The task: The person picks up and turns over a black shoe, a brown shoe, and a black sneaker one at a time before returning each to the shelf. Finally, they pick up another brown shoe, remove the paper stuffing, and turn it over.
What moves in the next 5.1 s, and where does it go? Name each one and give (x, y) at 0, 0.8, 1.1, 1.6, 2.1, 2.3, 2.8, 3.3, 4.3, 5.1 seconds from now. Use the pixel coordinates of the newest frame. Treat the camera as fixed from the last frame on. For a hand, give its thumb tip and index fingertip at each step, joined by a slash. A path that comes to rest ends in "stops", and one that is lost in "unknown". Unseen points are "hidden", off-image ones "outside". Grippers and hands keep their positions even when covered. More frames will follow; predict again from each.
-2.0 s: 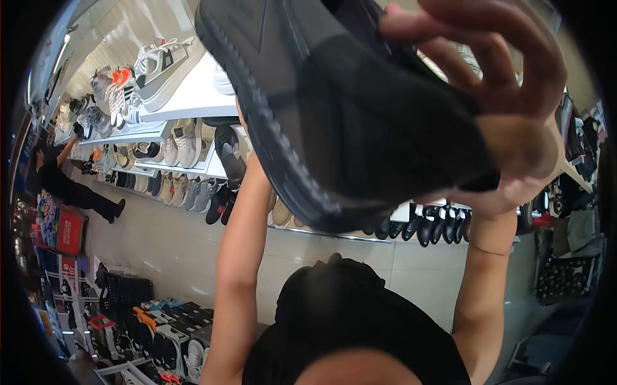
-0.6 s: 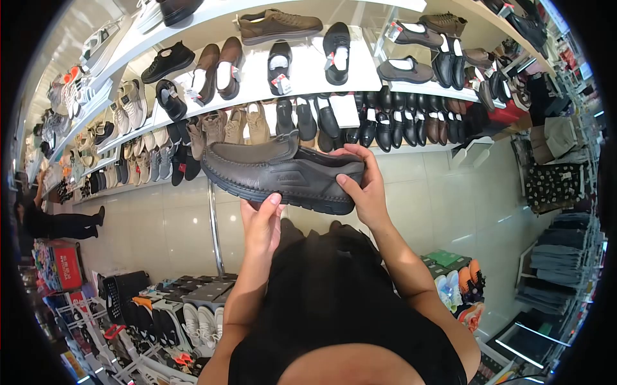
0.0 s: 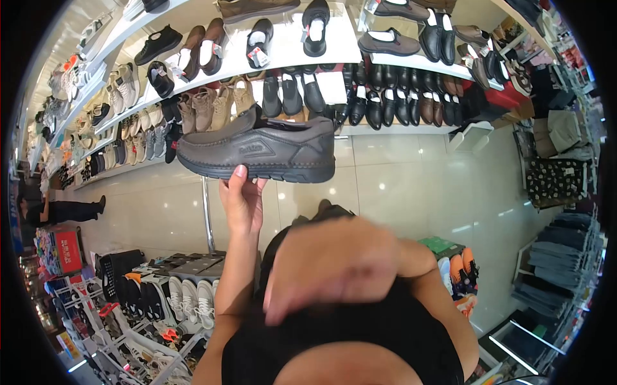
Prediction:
dark brown leather loafer: (258, 150) (251, 200) (297, 190) (386, 176) (394, 145) (381, 119) (352, 87) (398, 73) (458, 148) (516, 165)
left hand: (241, 167)/(236, 151) (234, 219)/(236, 194) (292, 211)/(277, 182) (396, 207)/(388, 186) (381, 110)/(416, 133) (369, 95)/(400, 107) (337, 88)/(353, 90) (402, 85)/(392, 81) (417, 156)/(406, 140) (521, 165)/(495, 148)
right hand: (321, 295)/(290, 285) (274, 368)/(254, 361) (376, 208)/(371, 186) (445, 166)/(425, 161) (441, 112)/(412, 109) (426, 87)/(402, 86) (391, 78)/(374, 82) (423, 102)/(415, 80) (489, 157)/(476, 127) (523, 167)/(518, 155)

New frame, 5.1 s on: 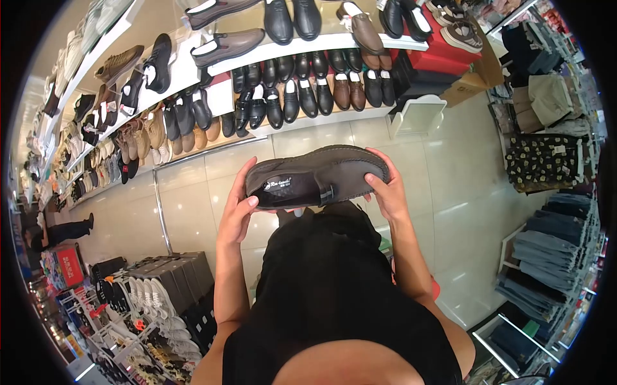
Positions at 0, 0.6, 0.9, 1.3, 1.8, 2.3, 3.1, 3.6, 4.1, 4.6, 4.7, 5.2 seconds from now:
dark brown leather loafer: (316, 179) (363, 154) (354, 121) (347, 78) (386, 58) (426, 54) (389, 103) (326, 117) (251, 100) (206, 138) (199, 149) (172, 151)
left hand: (251, 195)/(258, 160) (313, 139)/(316, 143) (300, 110)/(305, 113) (292, 65)/(299, 66) (383, 42)/(336, 19) (430, 33)/(386, 25) (334, 123)/(349, 120) (299, 141)/(266, 114) (246, 130)/(217, 115) (199, 165)/(181, 156) (189, 177)/(172, 164) (155, 168)/(147, 152)
right hand: (366, 175)/(367, 151) (405, 154)/(410, 120) (395, 116)/(402, 86) (390, 63)/(391, 42) (435, 57)/(420, 54) (457, 49)/(447, 43) (426, 63)/(410, 52) (362, 67)/(346, 73) (267, 56)/(254, 60) (209, 104)/(204, 105) (204, 122)/(200, 121) (178, 137)/(178, 125)

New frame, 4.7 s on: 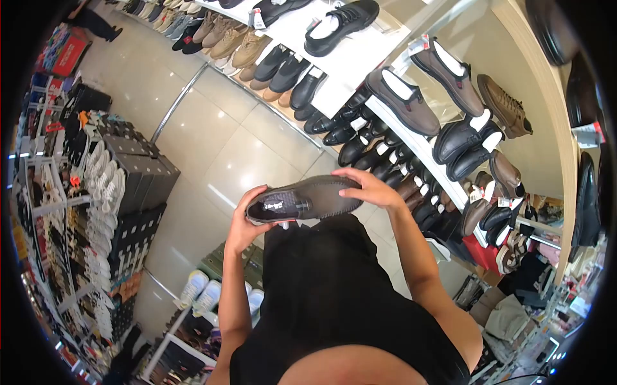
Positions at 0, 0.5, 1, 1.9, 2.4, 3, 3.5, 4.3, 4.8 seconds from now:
dark brown leather loafer: (305, 200) (265, 149) (316, 122) (317, 99) stops
black lace-up sneaker: (340, 27) (340, 27) (340, 27) (340, 27) (340, 27) (341, 24) (338, 25) (194, 108) (139, 149)
left hand: (275, 223)/(266, 187) (235, 149)/(242, 117) (287, 114)/(285, 103) (296, 108)/(294, 89) (281, 116)/(282, 102) (188, 139)/(190, 137) (210, 119)/(214, 118) (128, 99)/(165, 67) (102, 155)/(123, 117)
right hand: (339, 194)/(331, 175) (298, 169)/(304, 142) (329, 140)/(334, 134) (315, 107)/(325, 106) (312, 116)/(324, 119) (298, 24)/(333, 39) (315, 34)/(344, 39) (203, 169)/(226, 126) (136, 197)/(167, 162)

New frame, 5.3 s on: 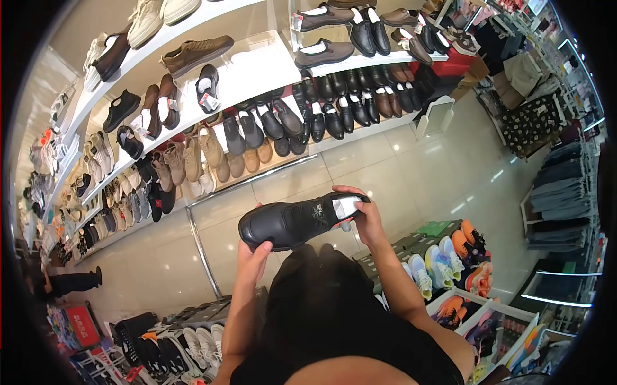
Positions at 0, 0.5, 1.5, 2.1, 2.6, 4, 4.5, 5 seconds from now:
black lace-up sneaker: (301, 219) (296, 231) (224, 214) (210, 163) (193, 170) (177, 213) (165, 220) (142, 226)
left hand: (271, 244)/(259, 210) (244, 244)/(262, 231) (160, 216)/(169, 200) (153, 142)/(160, 136) (132, 155)/(143, 150) (111, 206)/(126, 200) (101, 226)/(110, 217) (88, 234)/(96, 222)
right hand: (357, 203)/(340, 189) (342, 229)/(331, 202) (217, 185)/(222, 181) (220, 122)/(222, 121) (180, 129)/(185, 119) (146, 198)/(160, 176) (155, 215)/(153, 215) (119, 225)/(121, 224)

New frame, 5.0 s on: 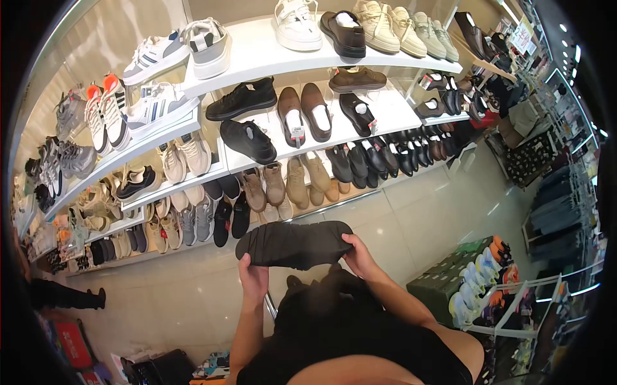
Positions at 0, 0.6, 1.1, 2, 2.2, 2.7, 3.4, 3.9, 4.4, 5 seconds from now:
black lace-up sneaker: (294, 244) (355, 226) (416, 211) (413, 152) (408, 146) (417, 140) (472, 154) (467, 141) (472, 130) (497, 140)
left hand: (243, 254)/(256, 235) (306, 226)/(310, 212) (419, 211)/(406, 188) (406, 142)/(389, 130) (395, 133)/(385, 125) (403, 122)/(396, 117) (464, 145)/(451, 130) (447, 123)/(447, 129) (455, 114)/(454, 122) (481, 132)/(473, 124)
right hand: (346, 234)/(333, 234) (409, 232)/(388, 209) (447, 204)/(427, 201) (443, 164)/(439, 159) (439, 158)/(438, 154) (455, 149)/(437, 147) (491, 169)/(482, 158) (480, 154)/(487, 138) (485, 139)/(488, 127) (509, 141)/(508, 138)

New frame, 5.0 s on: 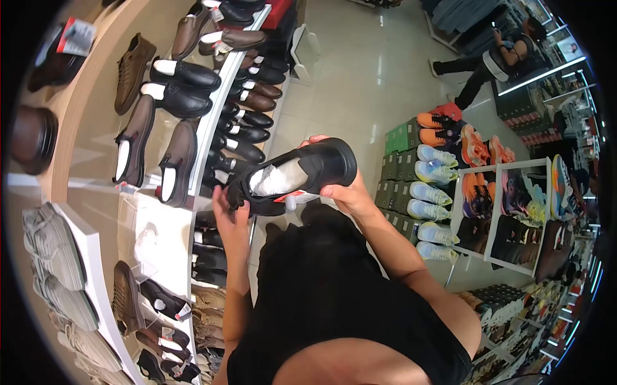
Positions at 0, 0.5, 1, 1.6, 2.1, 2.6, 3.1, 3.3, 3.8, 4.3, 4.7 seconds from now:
black lace-up sneaker: (289, 178) (328, 112) (253, 50) (272, 21) (292, 4) (320, 19) (368, 49) (383, 51) (386, 44) (387, 88) (373, 186)
left hand: (244, 201)/(222, 186) (329, 160)/(294, 125) (281, 87)/(245, 73) (297, 43)/(268, 34) (324, 1)/outside (339, 23)/(289, 15) (389, 73)/(348, 66) (404, 79)/(378, 63) (407, 71)/(373, 59) (396, 118)/(376, 112) (378, 202)/(354, 229)
right hand: (319, 194)/(314, 139) (343, 112)/(342, 87) (266, 65)/(278, 28) (282, 26)/(284, 11) (311, 14)/outside (333, 35)/(321, 8) (382, 22)/(368, 15) (389, 18)/(370, 29) (390, 30)/(367, 20) (403, 71)/(364, 50) (402, 176)/(354, 136)

